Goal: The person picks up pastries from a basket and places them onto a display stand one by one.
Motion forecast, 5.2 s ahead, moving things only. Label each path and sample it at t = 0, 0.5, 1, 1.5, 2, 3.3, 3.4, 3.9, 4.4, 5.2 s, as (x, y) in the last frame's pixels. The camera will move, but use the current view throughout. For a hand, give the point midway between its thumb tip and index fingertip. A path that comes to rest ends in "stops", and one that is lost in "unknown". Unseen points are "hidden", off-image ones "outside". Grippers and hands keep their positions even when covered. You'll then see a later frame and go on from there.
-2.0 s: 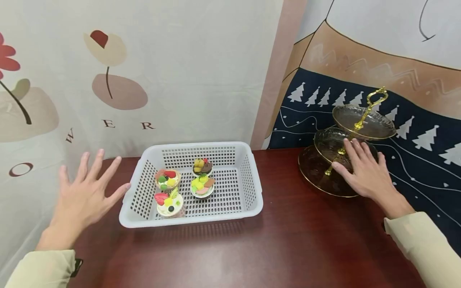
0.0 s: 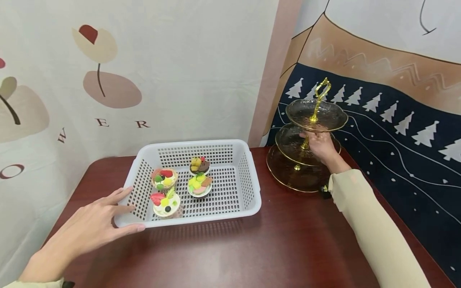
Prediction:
three-tier glass and gold display stand: (305, 145) (295, 146) (286, 146) (278, 146) stops
cupcake with yellow-green fruit and wafer: (200, 186) (200, 186) (200, 186) (200, 186) (200, 186) (200, 186) (200, 186) (200, 186) (192, 188) (192, 168)
right hand: (298, 124) (287, 125) (277, 126) (269, 126) (270, 128) (198, 172) (195, 175) (186, 181) (184, 190) (182, 172)

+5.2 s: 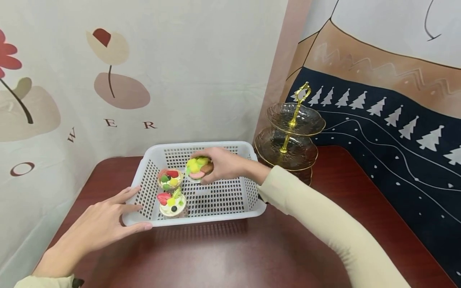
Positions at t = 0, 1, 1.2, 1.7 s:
cupcake with yellow-green fruit and wafer: (199, 168) (299, 113) (310, 115) (311, 120)
right hand: (189, 172) (290, 113) (301, 115) (307, 109)

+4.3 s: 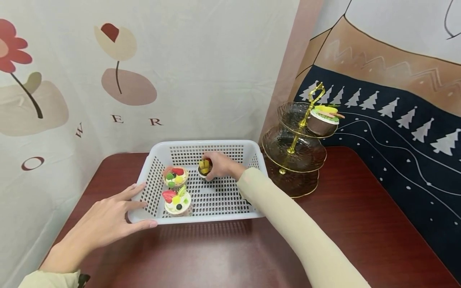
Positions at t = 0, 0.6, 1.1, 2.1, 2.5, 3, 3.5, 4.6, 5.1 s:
chocolate cupcake with yellow fruit: (206, 167) (216, 156) (249, 144) (304, 111) (297, 115) (290, 118) (294, 119) stops
right hand: (197, 169) (205, 156) (240, 145) (295, 110) (290, 115) (279, 117) (217, 145) (171, 200) (171, 203)

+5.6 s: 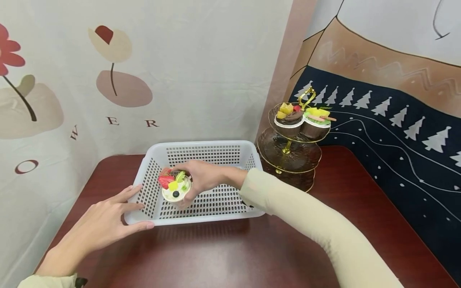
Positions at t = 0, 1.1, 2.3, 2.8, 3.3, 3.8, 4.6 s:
white cream cupcake with strawberry and blueberry: (176, 188) (257, 156) (301, 154) (305, 154) (301, 156) stops
right hand: (171, 189) (253, 155) (295, 153) (300, 149) (287, 157) (241, 152) (189, 146)

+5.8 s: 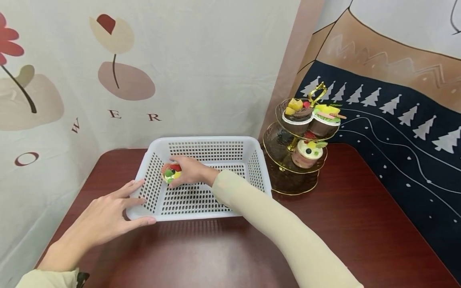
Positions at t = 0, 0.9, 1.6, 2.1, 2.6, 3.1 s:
pastry with red, green and yellow fruit: (172, 174) (174, 175) (206, 165) (246, 159) (279, 154) (286, 150)
right hand: (162, 172) (168, 178) (196, 166) (237, 158) (270, 154) (278, 150)

